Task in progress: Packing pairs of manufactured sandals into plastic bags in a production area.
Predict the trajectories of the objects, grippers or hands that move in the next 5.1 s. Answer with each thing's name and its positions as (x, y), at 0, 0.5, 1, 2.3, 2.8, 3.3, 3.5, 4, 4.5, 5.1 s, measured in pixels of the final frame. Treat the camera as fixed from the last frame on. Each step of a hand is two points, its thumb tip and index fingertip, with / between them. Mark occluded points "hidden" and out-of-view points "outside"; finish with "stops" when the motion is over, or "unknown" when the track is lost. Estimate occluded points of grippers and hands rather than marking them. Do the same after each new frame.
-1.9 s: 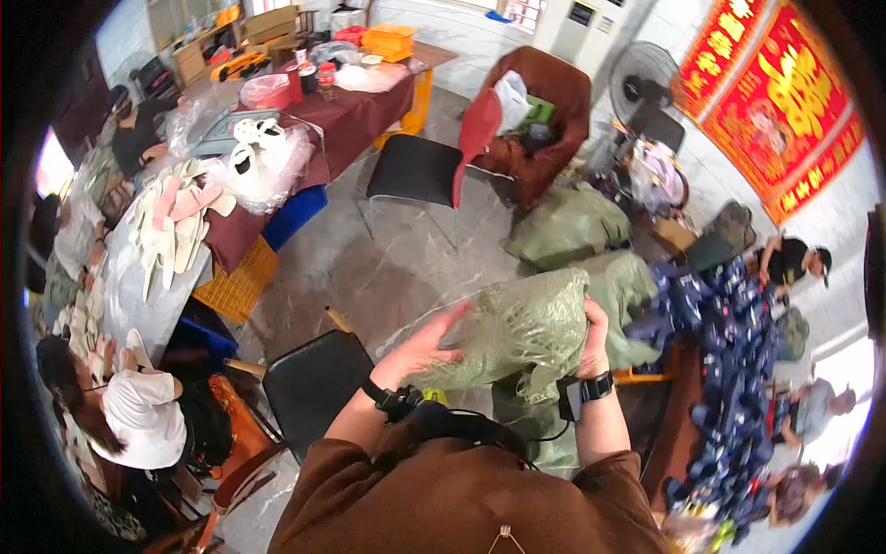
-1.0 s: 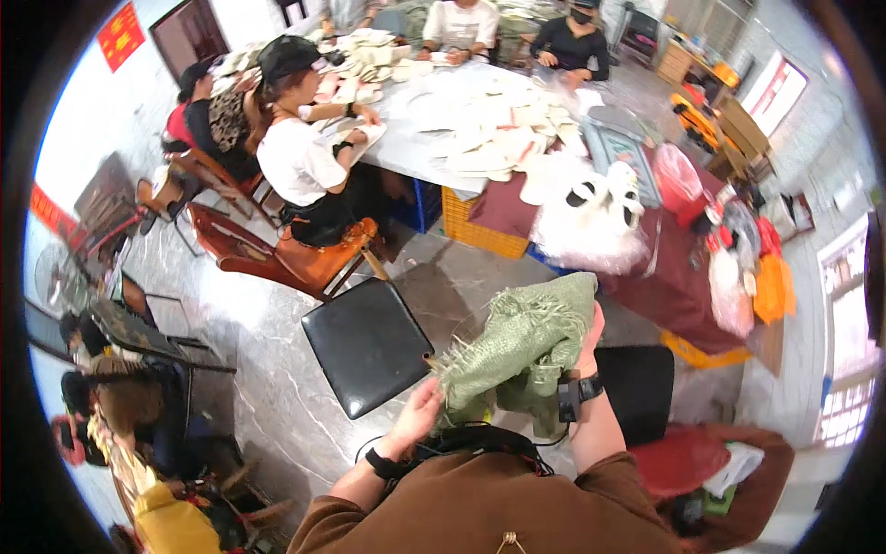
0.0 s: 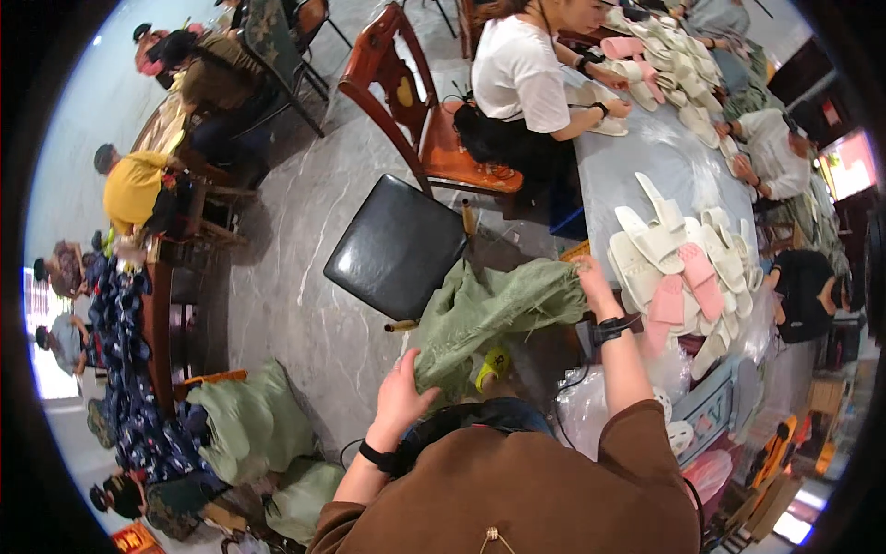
green woven sack: (491, 312) (485, 316) (515, 289) (458, 285) (512, 314) (470, 281) (450, 267) (435, 255) (458, 267) (448, 272)
left hand: (431, 384)/(424, 356) (409, 377)/(409, 369) (452, 386)/(455, 379) (440, 311)/(458, 308) (424, 415)/(425, 412) (369, 375)/(375, 370) (356, 367)/(363, 366) (375, 348)/(361, 335) (398, 339)/(390, 326) (392, 326)/(389, 319)
right hand: (578, 267)/(571, 260) (588, 260)/(590, 247) (596, 200)/(596, 181) (462, 308)/(467, 287) (637, 256)/(645, 251) (497, 185)/(498, 180) (473, 180)/(479, 176) (470, 195)/(471, 187) (473, 261)/(480, 252) (628, 409)/(647, 408)

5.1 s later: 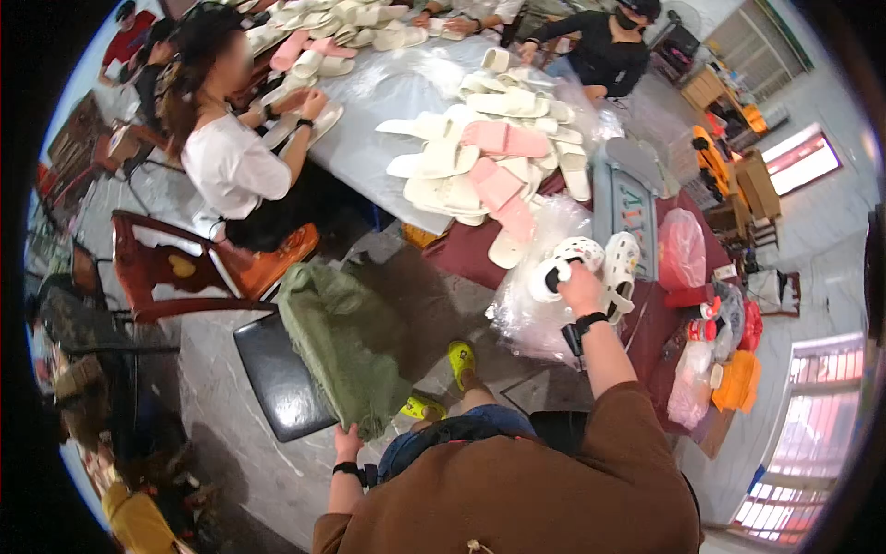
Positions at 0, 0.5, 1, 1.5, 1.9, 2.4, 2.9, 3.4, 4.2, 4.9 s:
green woven sack: (343, 346) (347, 339) (357, 354) (361, 355) (347, 351) (362, 340) (352, 343) (359, 332) stops
white clogs: (565, 269) (322, 309) (269, 295) (280, 302) stops
white clogs: (620, 274) (620, 274) (620, 274) (620, 274) (620, 274) (624, 283) (557, 294) (358, 495) (333, 421) (336, 429)
left hand: (358, 421)/(351, 418) (368, 417)/(356, 414) (376, 426)/(363, 423) (376, 428)/(364, 424) (361, 428)/(354, 426) (357, 416)/(334, 414) (382, 422)/(361, 423) (344, 496)/(346, 472) (324, 434)/(336, 425) (317, 444)/(328, 441)
right hand: (564, 284)/(577, 266) (380, 283)/(374, 265) (306, 296)/(304, 288) (317, 298)/(318, 287) (396, 329)/(397, 320) (624, 315)/(633, 298) (571, 301)/(577, 277) (367, 474)/(348, 463) (364, 430)/(364, 416) (357, 424)/(358, 415)

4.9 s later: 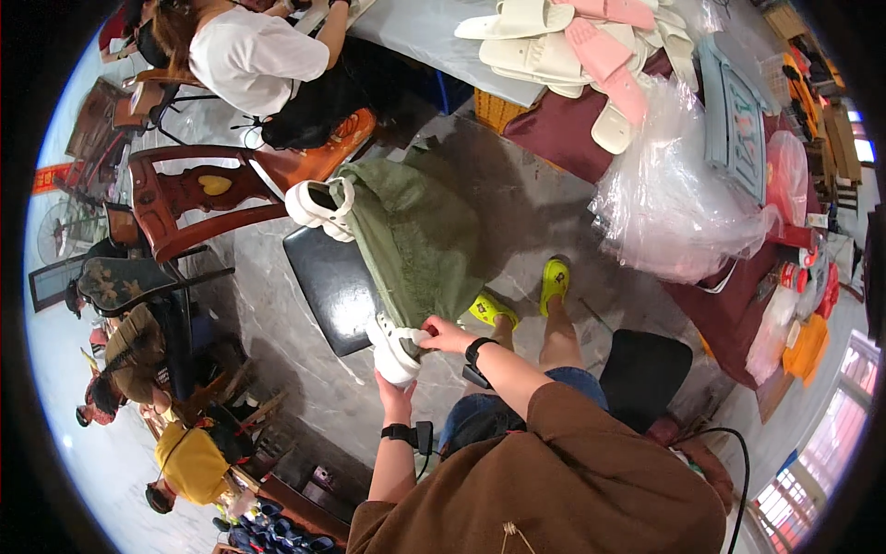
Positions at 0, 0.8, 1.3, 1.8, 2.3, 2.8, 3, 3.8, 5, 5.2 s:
white clogs: (395, 349) (426, 356) stops
red and black chair: (648, 388) (648, 388) (652, 441) (628, 429) (630, 430) (608, 422) (602, 416) (648, 389) hidden hidden
left hand: (374, 366)/(387, 360) (392, 329)/(381, 317) (583, 243)/(587, 233) (572, 253)/(578, 247) (560, 290)/(565, 285) (581, 297)/(584, 292) (604, 293)/(607, 288) (475, 172)/(474, 180) (515, 290)/(514, 287) (517, 265)/(516, 261)
right hand: (419, 341)/(421, 330) (638, 284)/(635, 282) (662, 479)/(671, 490) (594, 499)/(596, 503) (574, 482)/(588, 482) (537, 488)/(550, 482) (536, 494)/(549, 497) (643, 342)/(646, 345) (657, 295)/(654, 295) (664, 277)/(660, 276)

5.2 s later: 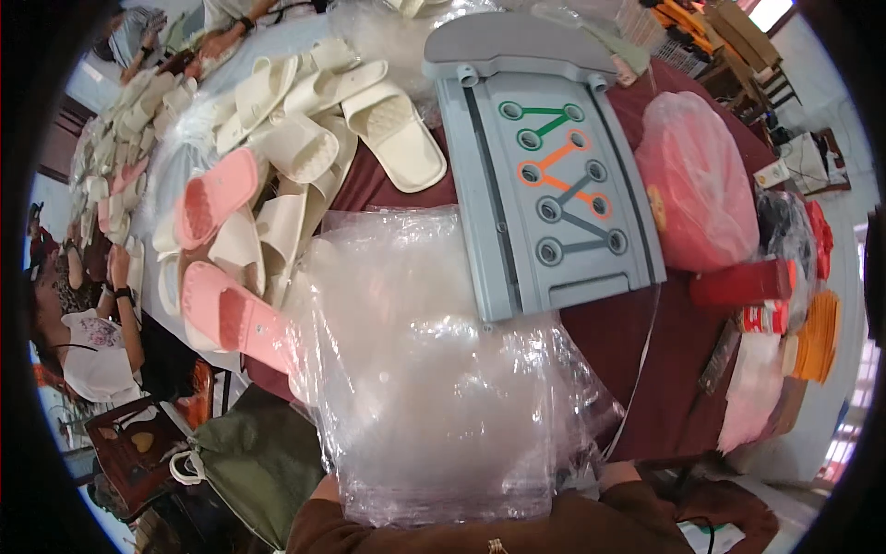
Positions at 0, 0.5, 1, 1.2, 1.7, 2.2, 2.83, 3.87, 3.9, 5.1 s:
pink slide sandal: (238, 319) (238, 319) (238, 319) (238, 319) (239, 316) (138, 310) outside (446, 445) (447, 444) outside
pink slide sandal: (216, 197) (216, 197) (216, 197) (216, 197) (216, 197) (247, 190) (539, 346) (520, 330) (519, 326) (592, 451)
left hand: (374, 459)/(376, 452) (367, 456)/(370, 446) (347, 440)/(344, 427) (294, 428)/(283, 419) (263, 309)/(274, 303) (154, 285)/(159, 251) outside (453, 419)/(409, 389) (454, 422)/(411, 390) (389, 540)/(399, 531)
right hand: (567, 400)/(565, 395) (565, 423)/(560, 415) (563, 406)/(554, 399) (562, 407)/(556, 392) (569, 422)/(575, 401) (585, 495)/(595, 485) (522, 496)/(578, 428) (472, 392)/(491, 371) (473, 385)/(490, 365) (586, 519)/(590, 501)

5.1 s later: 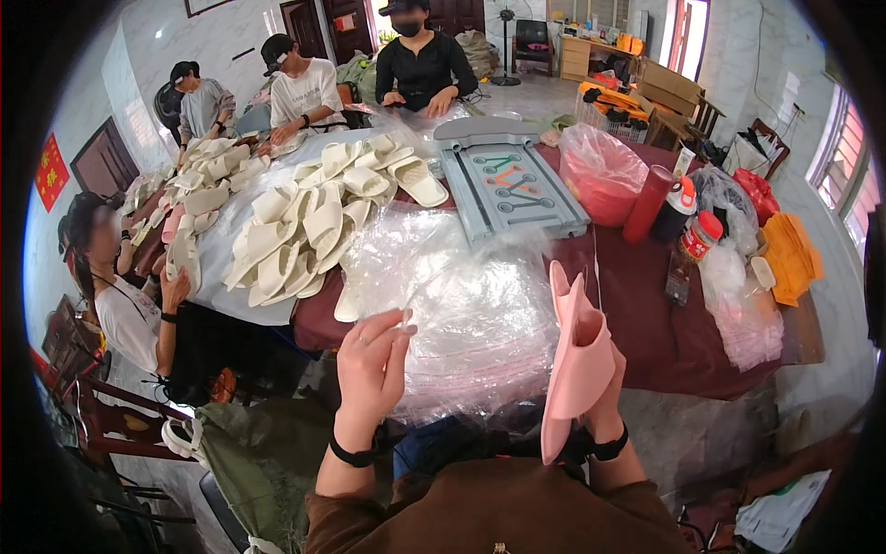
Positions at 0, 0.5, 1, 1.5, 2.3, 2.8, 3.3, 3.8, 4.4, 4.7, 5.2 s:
pink slide sandal: (574, 388) (577, 408) (535, 409) (472, 436) (490, 362) (464, 325) (445, 303) (435, 293) (438, 302) (438, 302) (443, 313)
pink slide sandal: (570, 312) (569, 323) (531, 325) (475, 367) (533, 318) (514, 289) (497, 287) (494, 274) (492, 290) (492, 290) (494, 300)
clear plastic bag: (464, 312) (450, 315) (451, 311) (459, 307) (465, 313) (470, 307) (473, 309) (458, 317) (469, 333) (471, 341) (473, 344)
left hand: (405, 341)/(415, 334) (481, 408)/(486, 355) (470, 349)/(484, 322) (431, 319)/(454, 310) (470, 385)/(509, 341) (483, 367)/(517, 329) (515, 412)/(562, 383) (442, 422)/(470, 380) (418, 367)/(384, 347) (409, 383)/(384, 361) (401, 389)/(401, 387)
right hand: (585, 344)/(578, 321) (600, 356)/(565, 356) (535, 386)/(532, 358) (492, 412)/(468, 389) (520, 349)/(515, 325) (487, 338)/(485, 315) (444, 288)/(442, 248) (463, 332)/(464, 295) (555, 320)/(554, 312) (550, 344)/(554, 335) (561, 343)/(555, 341)

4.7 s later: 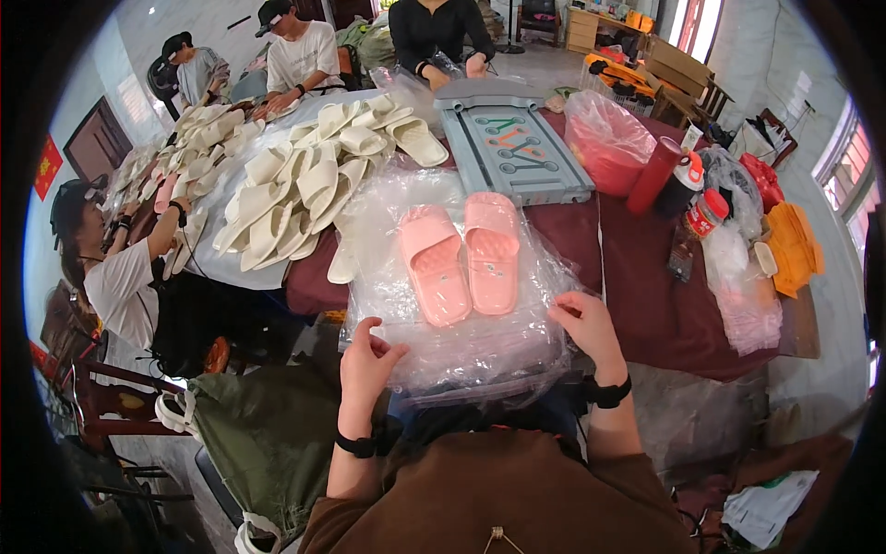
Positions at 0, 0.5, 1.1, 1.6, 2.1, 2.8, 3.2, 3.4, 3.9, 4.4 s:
green woven sack: (266, 440) (266, 440) (266, 440) (266, 440) (266, 440) (266, 440) (266, 440) (266, 440) (266, 440) (244, 436)
pink slide sandal: (435, 265) (439, 274) (437, 242) (442, 271) (440, 244) (230, 301) (220, 424) (253, 420) (313, 412) (256, 447)
pink slide sandal: (491, 253) (493, 262) (499, 235) (500, 265) (508, 235) (272, 313) (289, 351) (298, 369) (314, 398) (276, 447)
clear plastic bag: (468, 305) (470, 308) (471, 274) (473, 285) (476, 265) (249, 320) (222, 425) (255, 421) (315, 417) (266, 448)
left hand: (402, 348)/(377, 325) (395, 355)/(394, 352) (364, 288)/(357, 285) (412, 315)/(397, 303) (409, 313)/(411, 271) (248, 357)/(215, 322) (238, 441)/(216, 426) (270, 442)/(248, 424) (304, 423)/(285, 404) (267, 454)/(251, 455)
right hand: (549, 311)/(554, 302) (561, 310)/(555, 307) (570, 252)/(569, 244) (538, 304)/(556, 291) (535, 312)/(560, 311) (499, 333)/(496, 308) (494, 336)/(493, 327) stops

